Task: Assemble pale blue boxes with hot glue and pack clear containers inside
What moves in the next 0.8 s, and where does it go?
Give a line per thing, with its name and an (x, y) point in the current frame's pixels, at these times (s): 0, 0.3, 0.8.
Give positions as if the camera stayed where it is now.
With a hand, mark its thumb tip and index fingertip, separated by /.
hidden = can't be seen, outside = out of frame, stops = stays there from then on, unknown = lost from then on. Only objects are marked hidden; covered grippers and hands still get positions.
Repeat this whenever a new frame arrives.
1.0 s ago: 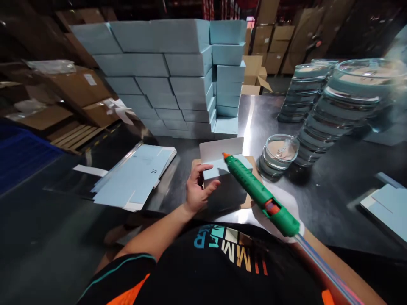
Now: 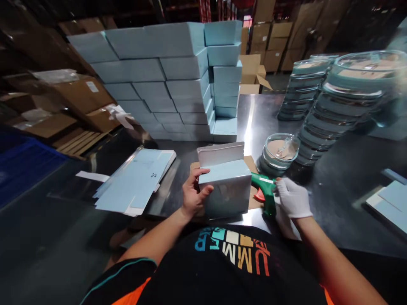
pale blue cardboard box: (225, 183) (231, 187) (224, 191)
green hot glue gun: (265, 190) (273, 184) (273, 184)
left hand: (213, 187)/(208, 173) (218, 192)/(216, 176) (218, 199)/(219, 183)
right hand: (271, 174)/(269, 179) (243, 172)/(242, 165) (242, 195)/(237, 183)

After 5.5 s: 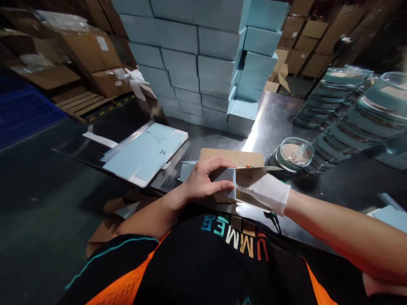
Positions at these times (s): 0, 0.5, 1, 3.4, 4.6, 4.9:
pale blue cardboard box: (219, 181) (245, 167) (243, 171) (239, 175) (247, 176) (248, 176)
green hot glue gun: (271, 215) (271, 215) hidden (273, 183) (294, 195) (294, 195)
left hand: (237, 187)/(237, 170) (211, 165)/(219, 150) (212, 200)/(212, 156) (232, 163)/(221, 144) (242, 173)/(244, 164) (242, 174)/(248, 164)

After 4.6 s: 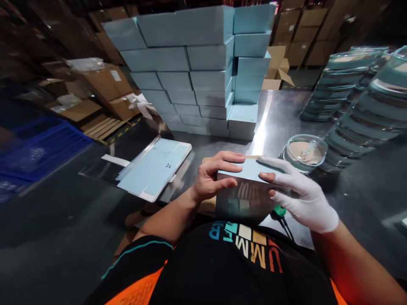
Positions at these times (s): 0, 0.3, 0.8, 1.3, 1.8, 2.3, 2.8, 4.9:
pale blue cardboard box: (245, 186) (250, 187) (267, 189) (268, 94) (316, 141) hidden hidden (255, 183)
green hot glue gun: (279, 211) (279, 211) (279, 211) (279, 211) (279, 211) (279, 211) (279, 211) (277, 196)
clear round lidded container: (305, 152) (305, 152) (305, 152) (310, 155) (346, 157) outside hidden hidden
left hand: (238, 184)/(241, 174) (238, 185)/(244, 173) (240, 178)/(261, 163) (236, 133)/(232, 109) (286, 166)/(291, 165) unknown
right hand: (268, 190)/(261, 177) (269, 192)/(260, 180) (265, 188)/(271, 152) (300, 161)/(302, 162) (334, 168)/(328, 156) outside (309, 208)/(326, 161) (269, 204)/(268, 198)

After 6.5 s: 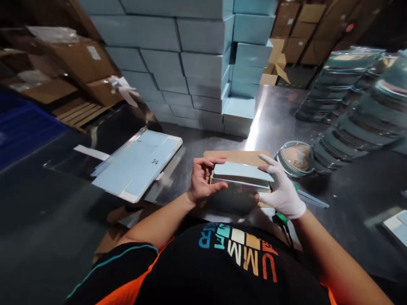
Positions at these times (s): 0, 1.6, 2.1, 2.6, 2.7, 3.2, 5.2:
pale blue cardboard box: (240, 185) (245, 98) stops
pale blue cardboard box: (140, 163) hidden (163, 147) (243, 171) (245, 176) (254, 174) (252, 187)
right hand: (250, 195)/(258, 169) (252, 102)/(254, 106) (250, 160)/(247, 150) (279, 205)/(252, 156) (286, 202)/(261, 153) (299, 157)/(273, 160) unknown

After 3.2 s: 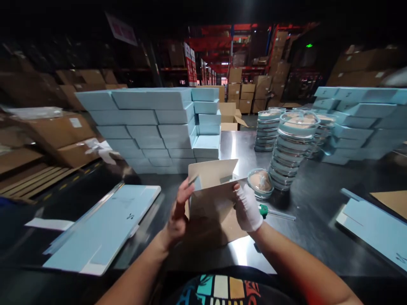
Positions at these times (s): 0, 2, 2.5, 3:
pale blue cardboard box: (213, 199) (214, 211) (208, 212) (213, 216)
green hot glue gun: (263, 211) hidden (264, 188) (251, 222)
left hand: (205, 217)/(192, 189) (211, 214)/(204, 200) (200, 206)/(194, 193) (199, 206)/(197, 192)

